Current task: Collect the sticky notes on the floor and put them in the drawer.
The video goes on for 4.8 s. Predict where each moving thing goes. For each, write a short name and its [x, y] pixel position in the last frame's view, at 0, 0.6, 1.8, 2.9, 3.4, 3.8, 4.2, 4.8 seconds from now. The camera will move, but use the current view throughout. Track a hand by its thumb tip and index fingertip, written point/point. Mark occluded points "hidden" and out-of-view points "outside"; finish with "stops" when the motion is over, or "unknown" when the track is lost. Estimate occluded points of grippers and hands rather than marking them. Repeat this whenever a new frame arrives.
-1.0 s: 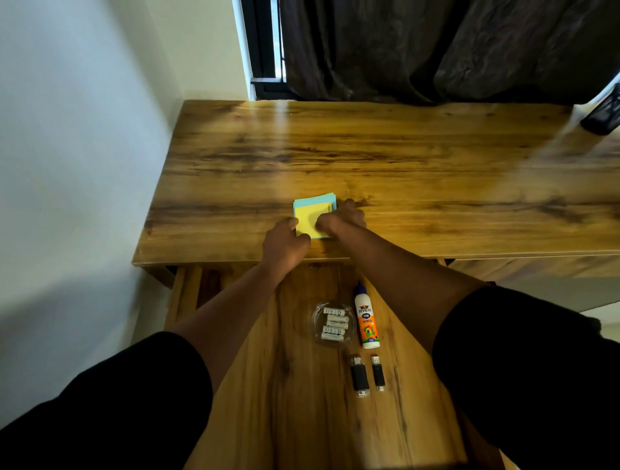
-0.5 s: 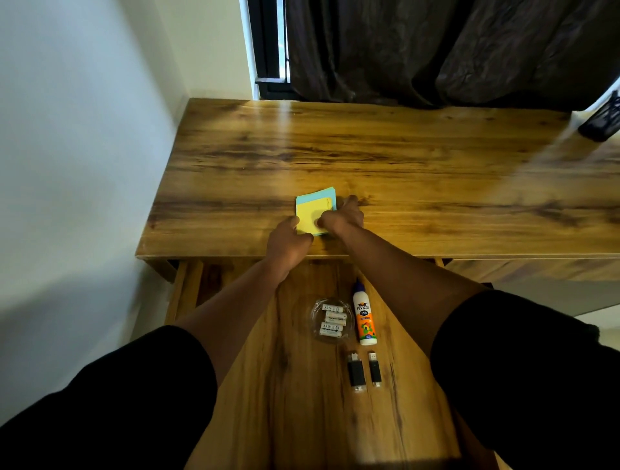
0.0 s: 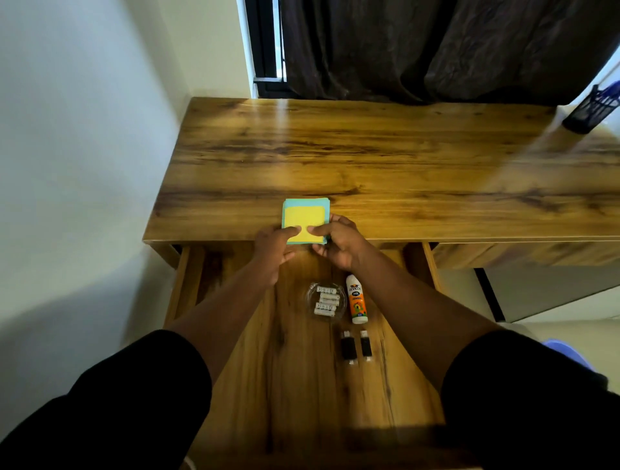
stack of yellow and blue sticky notes: [305, 221] [306, 339] [306, 262] stops
wooden desk drawer: [308, 334] [308, 334] [308, 334] [302, 315] [303, 296] [304, 288] [304, 280] [306, 273]
left hand: [299, 229]/[291, 230] [297, 350]/[286, 338] outside/[318, 447] [319, 443]/[314, 369] [322, 367]/[304, 290] [315, 330]/[298, 248] [313, 303]/[297, 225] [311, 282]/[298, 218]
right hand: [305, 230]/[314, 219] [312, 344]/[318, 327] [325, 466]/[325, 448] [334, 437]/[319, 379] [325, 363]/[330, 288] [324, 326]/[334, 246] [325, 301]/[335, 227] [322, 283]/[331, 226]

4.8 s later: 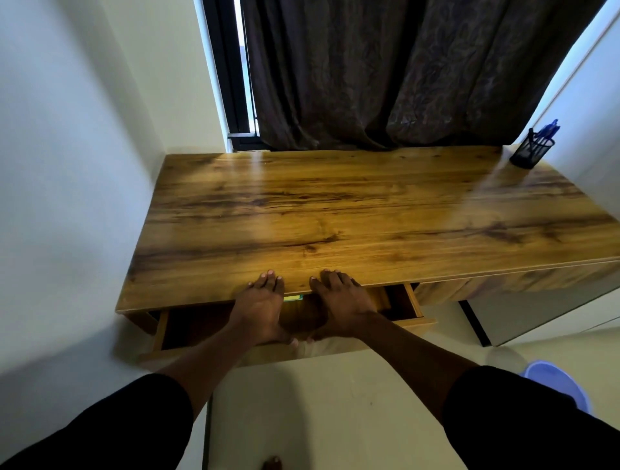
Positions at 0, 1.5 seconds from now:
wooden desk drawer: [293, 323] [295, 307]
left hand: [299, 339]/[281, 271] [282, 310]/[274, 296]
right hand: [311, 338]/[314, 277] [304, 290]/[314, 282]

